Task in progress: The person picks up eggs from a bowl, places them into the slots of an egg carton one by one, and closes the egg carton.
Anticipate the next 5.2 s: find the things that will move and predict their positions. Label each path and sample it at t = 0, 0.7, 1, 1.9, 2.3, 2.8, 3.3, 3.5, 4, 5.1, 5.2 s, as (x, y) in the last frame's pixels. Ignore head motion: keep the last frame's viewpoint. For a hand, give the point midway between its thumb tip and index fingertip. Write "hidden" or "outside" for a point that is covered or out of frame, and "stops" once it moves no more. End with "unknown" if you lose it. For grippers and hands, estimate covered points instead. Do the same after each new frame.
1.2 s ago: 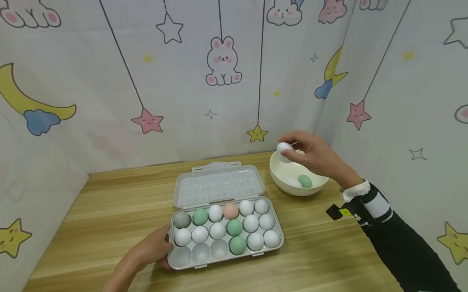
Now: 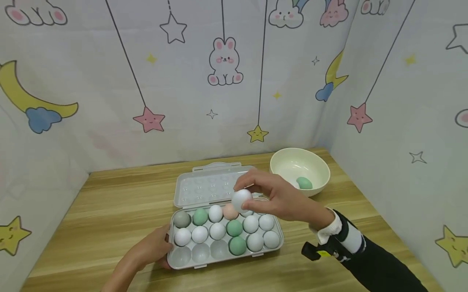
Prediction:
white egg: (242, 200) (221, 238) (218, 245) (217, 250) stops
right hand: (236, 199) (213, 237) (210, 244) (210, 250) (209, 251) (214, 242) (238, 198) (254, 180) (287, 150) (296, 170) (296, 172)

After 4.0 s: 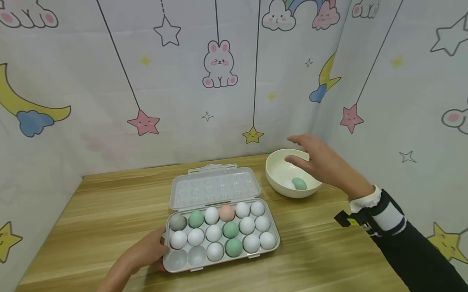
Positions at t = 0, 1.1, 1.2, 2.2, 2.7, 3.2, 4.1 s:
green egg: (299, 183) (299, 183) (299, 183) (298, 182) (300, 180) (303, 168) (266, 156)
right hand: (282, 150) (291, 170) (291, 172) (288, 180) (290, 176) (294, 166) (261, 155)

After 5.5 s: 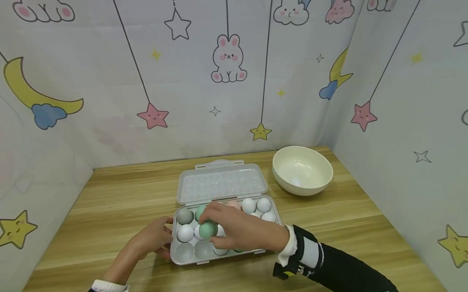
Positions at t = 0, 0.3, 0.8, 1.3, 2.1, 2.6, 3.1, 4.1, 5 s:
green egg: (208, 230) (203, 241) (202, 250) stops
right hand: (202, 231) (198, 241) (198, 247) (197, 248) (206, 229) (239, 184) (272, 156) (283, 167) (287, 181)

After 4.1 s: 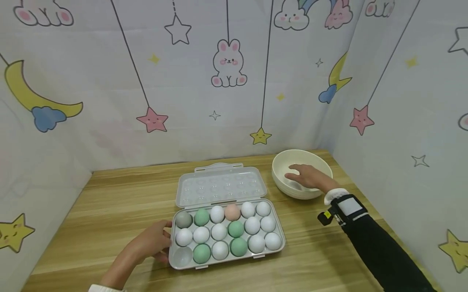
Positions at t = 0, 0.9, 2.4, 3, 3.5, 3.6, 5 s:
white egg: (295, 185) (294, 183) (271, 157) (236, 179) (206, 215) (198, 229) (182, 258)
right hand: (282, 170) (286, 184) (261, 157) (226, 180) (198, 217) (190, 230) (176, 260)

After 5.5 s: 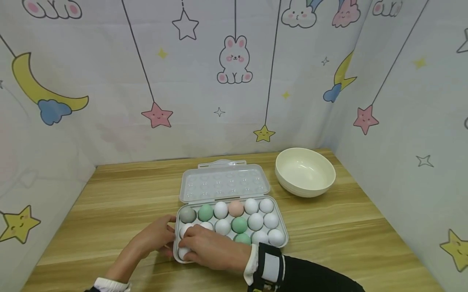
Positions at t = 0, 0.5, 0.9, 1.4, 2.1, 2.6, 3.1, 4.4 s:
left hand: (173, 227) (173, 227) (172, 224) (177, 205) (186, 166) (184, 160) (183, 165) (182, 156)
right hand: (180, 250) (180, 247) (185, 238) (208, 212) (241, 164) (248, 158) (247, 164) (256, 150)

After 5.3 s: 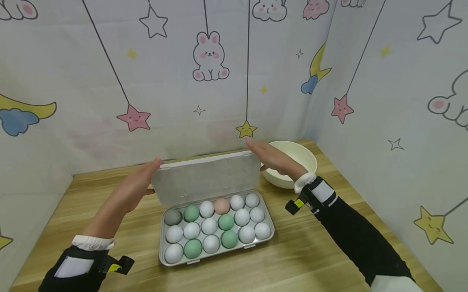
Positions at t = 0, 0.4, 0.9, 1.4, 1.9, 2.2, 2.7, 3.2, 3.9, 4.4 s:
plastic egg carton lid: (208, 177) (208, 186) (212, 209) (213, 216) (214, 220) stops
left hand: (159, 162) (167, 178) (179, 203) (189, 227) (196, 240) (197, 242) stops
right hand: (242, 144) (242, 163) (240, 192) (238, 216) (237, 232) (237, 236) (237, 238) (237, 238) (238, 236) (240, 232)

